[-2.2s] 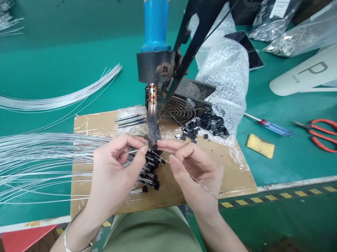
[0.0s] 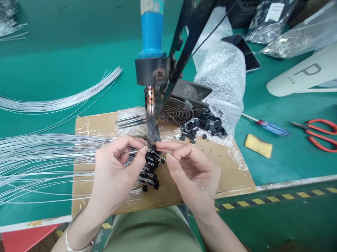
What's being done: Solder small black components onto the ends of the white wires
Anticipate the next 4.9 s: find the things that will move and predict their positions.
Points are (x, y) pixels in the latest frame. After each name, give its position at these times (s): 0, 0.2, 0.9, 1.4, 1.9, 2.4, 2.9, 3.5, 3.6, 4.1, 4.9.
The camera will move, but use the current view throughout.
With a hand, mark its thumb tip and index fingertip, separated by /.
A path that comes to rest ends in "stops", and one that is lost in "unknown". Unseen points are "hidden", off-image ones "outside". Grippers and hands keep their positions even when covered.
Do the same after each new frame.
thin silver solder wire: (187, 176) (187, 176) (188, 177) (187, 176) (186, 178) (183, 181) stops
right hand: (165, 154)/(172, 167) (164, 154)/(171, 167) (163, 155)/(170, 167) (163, 156)/(169, 167) (163, 157)/(168, 168) (161, 160)/(166, 170) (161, 160)/(165, 170) (162, 160)/(165, 168) (161, 159)/(165, 168) (162, 159)/(164, 168) (160, 159)/(162, 167)

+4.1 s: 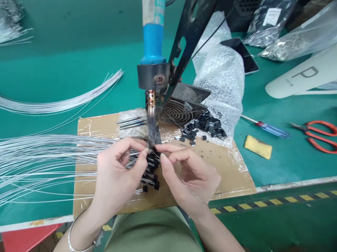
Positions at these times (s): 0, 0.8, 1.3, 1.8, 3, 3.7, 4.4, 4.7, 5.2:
thin silver solder wire: (182, 180) (182, 181) (182, 180) (182, 181) (236, 161) (235, 164) (190, 184) (183, 199) (202, 201)
white wire pair: hidden hidden hidden hidden hidden hidden (106, 189) (126, 203) (113, 192)
left hand: (145, 151)/(146, 156) (145, 152)/(147, 157) (144, 153)/(146, 157) (145, 152)/(148, 157) (97, 121)/(93, 119) (103, 96)/(105, 98) (111, 194)/(115, 192) (123, 202)/(130, 206) (129, 193)/(125, 203)
right hand: (162, 159)/(164, 168) (160, 159)/(163, 167) (160, 159)/(163, 167) (160, 159)/(161, 165) (217, 136)/(220, 145) (214, 139)/(215, 146) (170, 181)/(166, 173) (156, 191)/(156, 190) (175, 185)/(168, 194)

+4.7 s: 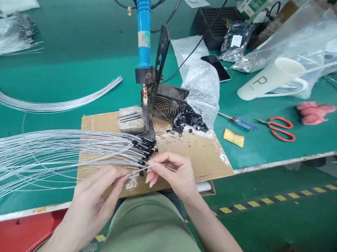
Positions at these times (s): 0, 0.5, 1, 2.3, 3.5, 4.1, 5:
thin silver solder wire: (171, 169) (185, 171) (173, 175) (173, 161) (170, 158) stops
white wire pair: (126, 176) (115, 169) (117, 169) (131, 157) (132, 157) stops
left hand: (123, 178)/(129, 179) (129, 168)/(124, 179) (131, 167)/(126, 180) (143, 154)/(144, 162) (144, 155)/(144, 162) (144, 156)/(144, 163) (143, 153)/(144, 159)
right hand: (150, 164)/(150, 166) (165, 161)/(160, 171) (149, 172)/(158, 181) (150, 154)/(148, 159) (151, 153)/(148, 155) (151, 153)/(149, 156) (152, 149)/(148, 152)

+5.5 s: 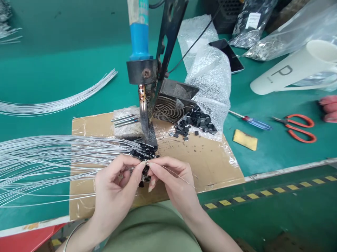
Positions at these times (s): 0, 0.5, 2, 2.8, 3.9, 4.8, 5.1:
thin silver solder wire: (175, 174) (176, 172) (212, 160) (185, 170) (189, 180) (181, 171) (180, 167)
white wire pair: (130, 168) (131, 170) (131, 167) (130, 168) (131, 166) (129, 151) (128, 149)
left hand: (140, 165)/(141, 170) (141, 167)/(143, 173) (139, 164)/(142, 167) (142, 165)/(144, 168) (146, 163)/(145, 168) (141, 148)/(142, 152) (140, 147)/(140, 150)
right hand: (150, 166)/(148, 167) (153, 166)/(151, 171) (186, 141)/(189, 144) (158, 158)/(158, 160) (173, 158)/(155, 146) (158, 154)/(164, 163) (158, 151)/(165, 160)

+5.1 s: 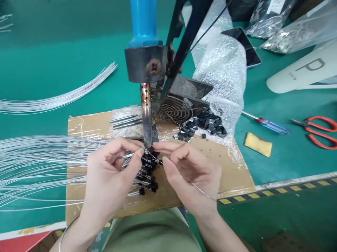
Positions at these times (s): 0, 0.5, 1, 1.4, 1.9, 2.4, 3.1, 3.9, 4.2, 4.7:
thin silver solder wire: (187, 180) (187, 179) (187, 179) (187, 179) (186, 181) (187, 182) (187, 183) (184, 185) stops
right hand: (161, 159)/(169, 171) (161, 158)/(169, 171) (160, 158)/(169, 171) (160, 157)/(168, 170) (160, 158)/(167, 171) (160, 159)/(167, 171) (159, 159)/(166, 172) (159, 161)/(163, 172) (159, 160)/(163, 171) (158, 161)/(161, 171)

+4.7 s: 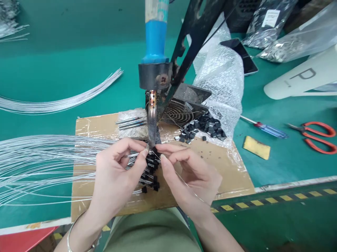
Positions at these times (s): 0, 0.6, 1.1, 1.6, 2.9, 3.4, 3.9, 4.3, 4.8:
right hand: (162, 160)/(164, 168) (160, 160)/(163, 168) (160, 161)/(161, 167) (159, 160)/(161, 167) (160, 160)/(160, 167) (160, 160)/(160, 166) (159, 159)/(159, 166) stops

